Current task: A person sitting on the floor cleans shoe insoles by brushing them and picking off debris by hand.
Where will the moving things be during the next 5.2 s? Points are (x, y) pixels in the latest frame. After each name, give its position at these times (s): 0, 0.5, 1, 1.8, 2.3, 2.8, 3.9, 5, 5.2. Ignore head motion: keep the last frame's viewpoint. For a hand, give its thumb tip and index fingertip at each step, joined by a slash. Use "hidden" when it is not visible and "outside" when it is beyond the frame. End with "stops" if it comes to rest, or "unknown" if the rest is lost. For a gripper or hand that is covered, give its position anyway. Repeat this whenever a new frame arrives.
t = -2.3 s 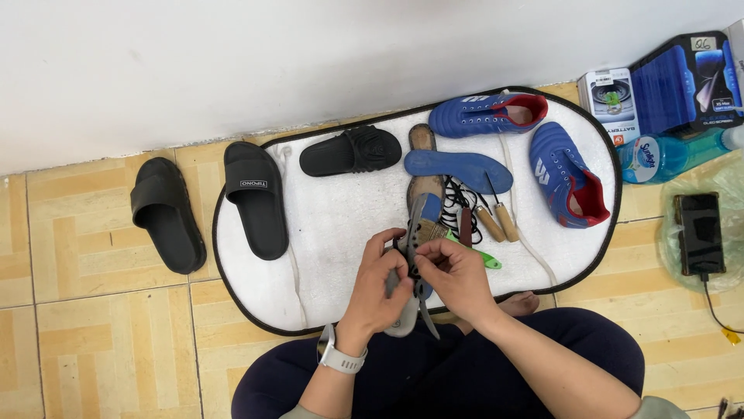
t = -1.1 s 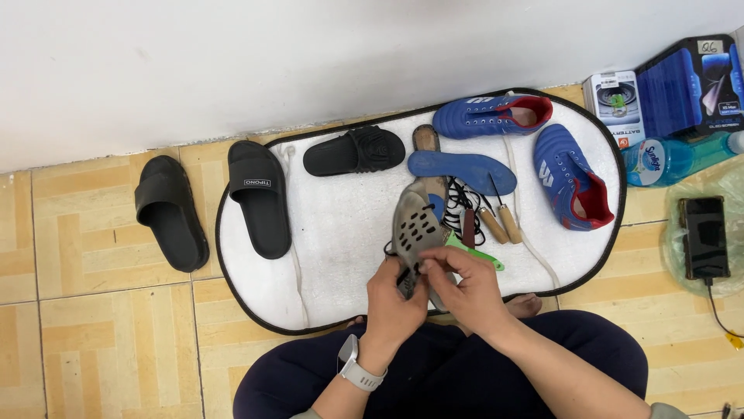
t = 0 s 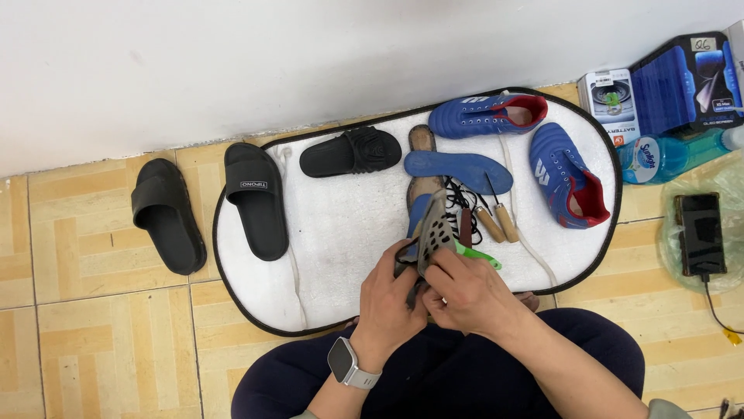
gray perforated insoles laced together: (431, 244) (429, 240) (421, 247) (401, 242) (408, 240) (410, 242) (416, 255) (419, 252) (418, 260)
left hand: (420, 283)/(421, 266) (420, 285)/(417, 271) (416, 280)/(409, 274) (399, 268)/(394, 267) (412, 265)/(404, 272) (407, 275)/(413, 250) (409, 275)/(411, 275) (411, 276)/(413, 275) (405, 283)/(408, 284)
right hand: (440, 278)/(444, 286) (433, 273)/(422, 262) (439, 282)/(430, 270) (429, 292)/(466, 303) (430, 247)/(439, 217) (421, 264)/(419, 262) (422, 275)/(426, 278) (422, 266)/(429, 270) (423, 267)/(428, 273)

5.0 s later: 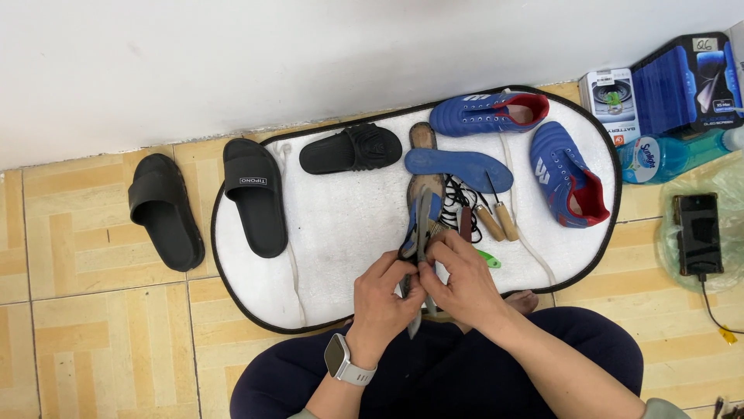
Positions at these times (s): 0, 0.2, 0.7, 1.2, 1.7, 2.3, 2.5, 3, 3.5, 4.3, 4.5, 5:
gray perforated insoles laced together: (421, 250) (420, 259) (422, 255) (435, 245) (434, 250) (427, 265) (430, 246) (418, 244) (422, 234) (439, 246) (433, 245) (404, 254)
black shoelace: (412, 260) (410, 254) (417, 257) (428, 248) (428, 288) (425, 272) (422, 268) (412, 269) (415, 243) (413, 269) (409, 270) (417, 263)
left hand: (413, 275)/(415, 273) (407, 282)/(410, 283) (421, 283)/(425, 277) (431, 288)/(421, 287) (418, 303)/(421, 322) (414, 283)/(419, 271) (416, 284)/(422, 267) (411, 271)/(415, 254) (405, 272)/(414, 251) (399, 278)/(410, 269) (411, 272)/(418, 269) (402, 261)/(404, 258)
right hand: (424, 264)/(431, 269) (425, 266)/(430, 271) (428, 264)/(435, 273) (443, 261)/(450, 271) (444, 249)/(454, 261) (432, 262)/(443, 272) (430, 263)/(438, 270) (420, 267)/(412, 266) (423, 268)/(422, 262) (422, 273)/(420, 271) (423, 270)/(431, 272) (427, 264)/(421, 263)

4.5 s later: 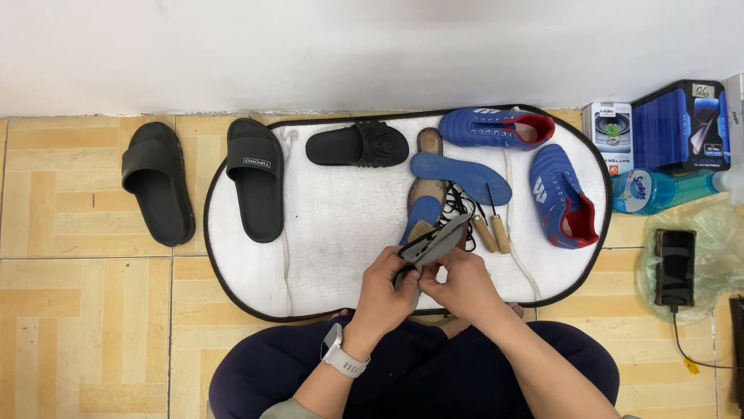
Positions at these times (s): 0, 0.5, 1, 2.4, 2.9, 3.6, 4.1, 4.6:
gray perforated insoles laced together: (436, 246) (407, 251) (411, 247) (408, 248) (404, 250) (410, 258) (413, 261) (417, 257)
left hand: (412, 269)/(419, 267) (404, 257)/(406, 255) (404, 256)/(404, 255) (406, 262)/(410, 253) (404, 265)/(406, 264) (413, 280)/(409, 271) (412, 280)/(410, 275) (426, 285)/(420, 285)
right hand: (423, 269)/(430, 272) (430, 263)/(424, 261) (416, 268)/(420, 261) (425, 263)/(421, 252) (419, 271)/(413, 246) (426, 265)/(420, 271) (429, 265)/(423, 273) (434, 261)/(432, 264)

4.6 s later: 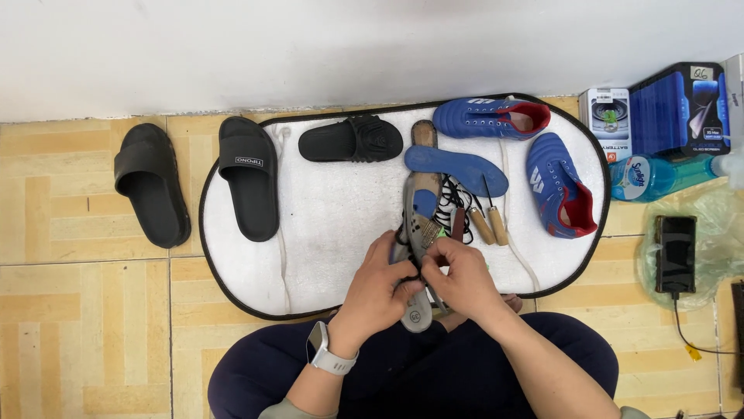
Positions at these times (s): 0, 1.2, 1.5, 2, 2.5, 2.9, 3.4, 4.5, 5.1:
gray perforated insoles laced together: (413, 254) (431, 239) (412, 244) (401, 240) (395, 240) (388, 236) (389, 235) (400, 242) (388, 232)
black shoelace: (412, 270) (426, 259) (410, 256) (410, 264) (410, 264) (410, 266) (410, 264) (427, 287) (405, 261)
left hand: (422, 282)/(416, 282) (418, 299)/(430, 280) (409, 270)/(412, 266) (401, 264)/(403, 262) (405, 262)/(402, 257) (405, 256)/(399, 261) (399, 257)/(395, 251) (392, 251)/(384, 263) (394, 263)/(395, 252)
right hand: (431, 257)/(428, 261) (437, 260)/(441, 266) (413, 274)/(419, 278) (413, 266)/(413, 264) (416, 268)/(417, 268) (416, 268)/(416, 272) (412, 265)/(412, 264) (474, 347)/(466, 356) (417, 265)/(414, 254)

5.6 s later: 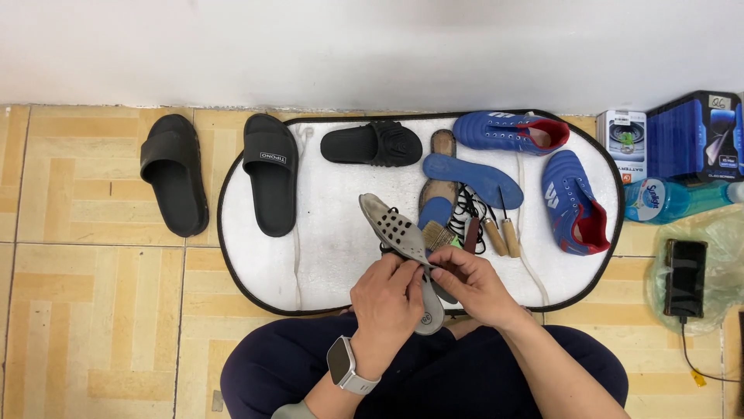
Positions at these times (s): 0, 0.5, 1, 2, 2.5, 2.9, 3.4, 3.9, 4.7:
gray perforated insoles laced together: (403, 242) (414, 237) (418, 237) (444, 241) (439, 234) (469, 215) (413, 229) (409, 230) (401, 225)
black shoelace: (425, 265) (429, 266) (422, 261) (438, 253) (435, 263) (435, 236) (434, 259) (435, 255) (433, 261)
left hand: (416, 268)/(416, 269) (425, 273)/(423, 277) (424, 269)/(426, 258) (438, 258)/(441, 262) (439, 282)/(436, 274) (421, 275)/(419, 265) (428, 250)/(429, 269) (435, 249)/(431, 243) (424, 249)/(422, 249)
right hand: (435, 273)/(427, 263) (431, 279)/(434, 262) (437, 256)/(437, 263) (449, 250)/(448, 256) (460, 244)/(461, 248) (473, 232)/(478, 240) (445, 268)/(443, 265) (435, 257)/(438, 253) (434, 270)/(438, 270)

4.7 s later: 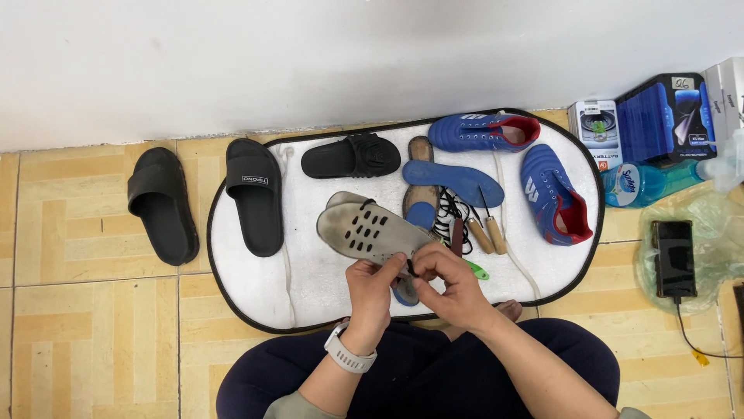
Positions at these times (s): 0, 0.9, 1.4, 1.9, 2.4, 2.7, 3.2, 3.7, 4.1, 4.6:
gray perforated insoles laced together: (378, 235) (376, 239) (373, 230) (384, 235) (384, 232) (384, 232) (392, 229) (401, 228) (404, 233) (408, 231)
black shoelace: (410, 268) (412, 302) (402, 277) (407, 262) (401, 263) (394, 255) (394, 249) (403, 254) (413, 268) (404, 267)
left hand: (404, 256)/(403, 256) (398, 256)/(393, 276) (390, 246)/(388, 247) (398, 269)/(414, 260) (404, 269)/(403, 266) (405, 268)/(401, 272) (400, 274)/(402, 274) (406, 270)/(408, 263) (419, 275)/(416, 269) (403, 265)/(403, 267)
right hand: (412, 276)/(416, 276) (443, 350)/(422, 347) (445, 261)/(436, 242) (419, 262)/(410, 248) (415, 263)/(408, 259) (412, 256)/(406, 264) (414, 256)/(407, 260) (419, 255)/(415, 265) (428, 255)/(423, 262) (422, 258)/(420, 264)

